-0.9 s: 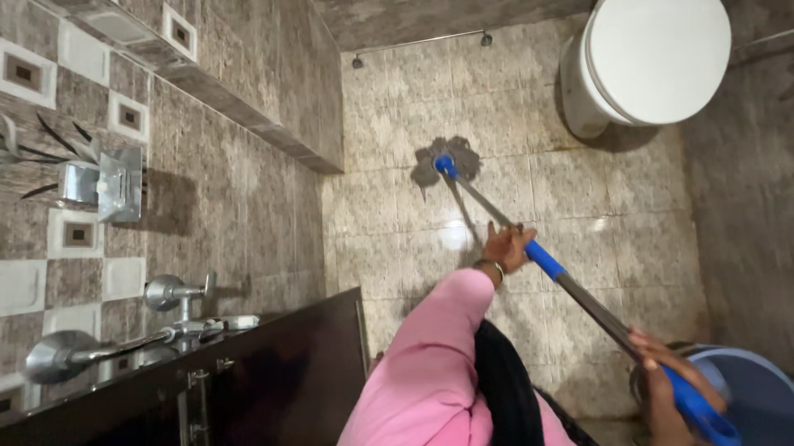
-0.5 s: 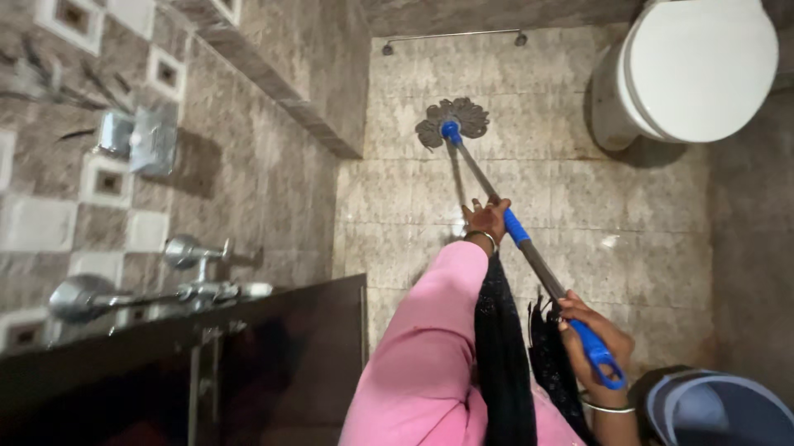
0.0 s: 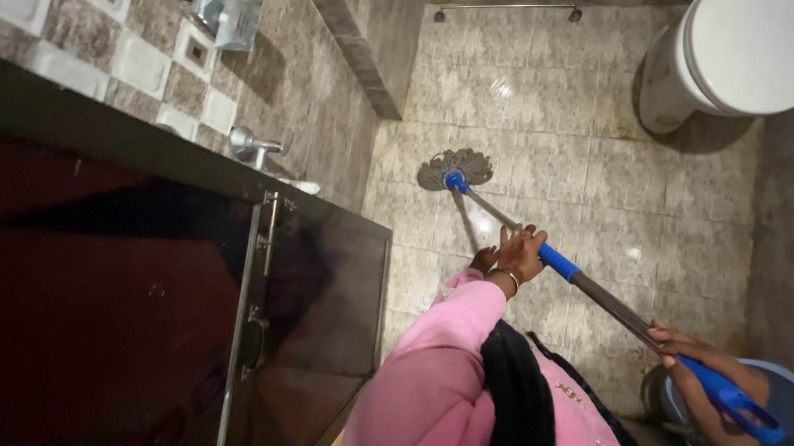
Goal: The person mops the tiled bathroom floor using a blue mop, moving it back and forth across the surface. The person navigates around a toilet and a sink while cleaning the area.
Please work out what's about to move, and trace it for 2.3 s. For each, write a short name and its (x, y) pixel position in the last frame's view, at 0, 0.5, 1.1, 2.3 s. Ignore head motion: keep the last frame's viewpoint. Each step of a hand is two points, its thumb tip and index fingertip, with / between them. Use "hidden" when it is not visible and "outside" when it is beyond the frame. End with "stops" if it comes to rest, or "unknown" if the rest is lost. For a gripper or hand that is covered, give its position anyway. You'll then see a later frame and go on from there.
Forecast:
blue-handled mop with gray head: (558, 263) (551, 177) (550, 192) (567, 149)
left hand: (546, 260)/(543, 241) (539, 186)/(535, 167) (541, 198)/(533, 175) (548, 147)/(551, 138)
right hand: (671, 359)/(664, 347) (652, 205)/(648, 207) (629, 256)/(630, 250) (636, 194)/(638, 192)

